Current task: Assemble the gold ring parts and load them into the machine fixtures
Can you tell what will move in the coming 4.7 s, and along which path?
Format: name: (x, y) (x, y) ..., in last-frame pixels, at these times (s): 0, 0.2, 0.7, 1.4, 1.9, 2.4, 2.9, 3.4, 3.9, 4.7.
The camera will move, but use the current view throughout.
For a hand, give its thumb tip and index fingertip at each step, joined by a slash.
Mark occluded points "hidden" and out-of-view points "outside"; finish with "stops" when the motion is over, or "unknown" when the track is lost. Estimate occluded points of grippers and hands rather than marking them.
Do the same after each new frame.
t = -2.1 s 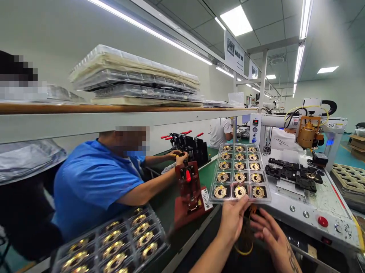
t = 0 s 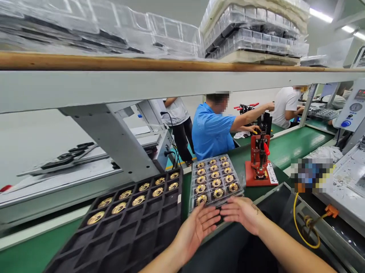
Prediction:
gold ring case: (233, 187) (233, 187) (236, 187) (364, 221) outside hidden outside outside outside outside
left hand: (208, 204)/(215, 209) (227, 208)/(227, 214) (235, 191)/(230, 191) (344, 224)/(353, 230) outside outside outside outside outside outside
right hand: (229, 195)/(225, 203) (233, 231)/(233, 238) (279, 242)/(273, 244) (338, 229)/(335, 214) outside outside outside outside outside outside

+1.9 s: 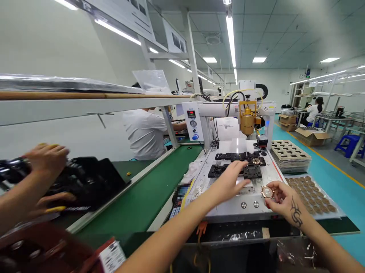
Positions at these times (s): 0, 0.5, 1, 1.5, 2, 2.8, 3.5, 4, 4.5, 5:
gold ring case: (267, 193) (297, 173) (259, 158) (254, 159) (248, 160) (248, 160) (248, 160) hidden hidden hidden
gold ring case: (256, 162) (252, 155) (247, 147) (228, 169) (243, 250) (246, 260) (243, 238) (243, 241) (226, 260) outside
small round brown disc: hidden hidden hidden hidden hidden hidden hidden (265, 235) (245, 251) (239, 272)
clear plastic sheet of brown discs: hidden hidden hidden hidden (242, 236) (234, 238) (244, 232) (248, 233) (230, 234) (230, 234)
left hand: (250, 182)/(251, 166) (260, 160)/(257, 158) (251, 152)/(250, 149) (231, 176)/(232, 168) (241, 259)/(244, 245) (246, 272)/(252, 252) (244, 247)/(247, 234) (243, 251)/(246, 240) outside/(231, 250) outside/(226, 260)
right hand: (265, 201)/(265, 189) (290, 180)/(291, 173) (256, 159)/(257, 159) (253, 160)/(255, 160) (285, 201)/(291, 199) (253, 241)/(248, 236) (261, 252)/(255, 252) (265, 234)/(264, 235) (242, 248)/(248, 250) (239, 263)/outside

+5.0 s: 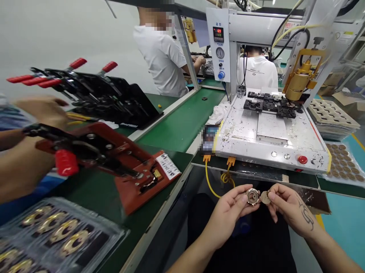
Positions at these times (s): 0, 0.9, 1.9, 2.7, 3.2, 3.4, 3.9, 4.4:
gold ring case: (253, 197) (252, 200) (241, 192) (168, 192) (153, 178) (143, 181) (146, 175) (127, 195)
gold ring case: hidden hidden hidden hidden (128, 195) (124, 193) (132, 186) outside
small round brown disc: (265, 197) (253, 200) (242, 190) (185, 181) (167, 172) (157, 175) (157, 170) hidden
red-handled press lever: (66, 162) (66, 162) (66, 162) (53, 181) (5, 108) stops
left hand: (250, 195)/(254, 187) (252, 200)/(256, 189) (243, 199)/(240, 181) (63, 176)/(83, 188) outside (121, 195)/(122, 200) (144, 190)/(143, 190) outside
right hand: (268, 192)/(271, 202) (257, 196)/(261, 204) (243, 193)/(244, 196) (190, 190)/(178, 178) (168, 179)/(163, 173) (162, 181)/(154, 177) (153, 176)/(155, 173) (145, 188)/(137, 182)

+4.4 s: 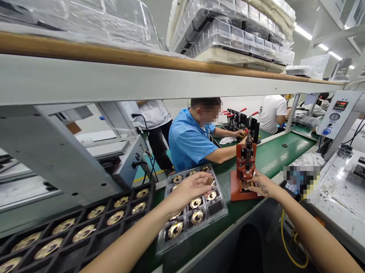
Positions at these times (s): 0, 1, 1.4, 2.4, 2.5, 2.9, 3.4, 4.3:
gold ring case: (210, 181) (200, 199) (228, 218) (149, 208) (107, 218) (136, 230) (131, 230) hidden
gold ring case: (197, 217) (197, 217) (197, 217) (197, 217) (197, 217) (197, 217) (198, 218) outside
red-handled press lever: (247, 133) (249, 158) (253, 161) stops
left hand: (213, 185)/(212, 177) (203, 202)/(202, 190) (233, 221)/(231, 207) (151, 207)/(152, 206) (117, 215)/(115, 217) (142, 227)/(139, 235) (202, 220)/(192, 225) outside
right hand: (247, 188)/(245, 181) (256, 172)/(244, 170) (246, 206)/(237, 204) (259, 240)/(255, 226) (266, 238)/(262, 228) (265, 245)/(261, 231) (270, 257)/(267, 247) outside

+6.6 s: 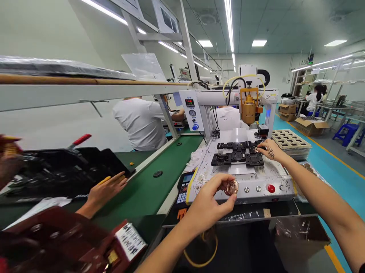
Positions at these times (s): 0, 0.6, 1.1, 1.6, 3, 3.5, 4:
gold ring case: (231, 187) (246, 239) (245, 234) (243, 238) (231, 238) (226, 249) (225, 256)
gold ring case: (257, 149) (249, 147) (249, 147) (249, 147) hidden hidden hidden
small round brown disc: hidden hidden hidden (249, 213) (247, 227) (243, 243) (225, 255)
left hand: (231, 197)/(234, 184) (246, 249)/(249, 236) (245, 244)/(249, 228) (243, 251)/(247, 237) (236, 246)/(234, 227) (221, 248)/(229, 234) (220, 257)/(229, 238)
right hand: (257, 147)/(259, 149) (277, 208)/(275, 207) (252, 219)/(247, 214) (251, 223)/(246, 219) (245, 227)/(247, 225) (243, 236)/(250, 246) (229, 249)/(235, 259)

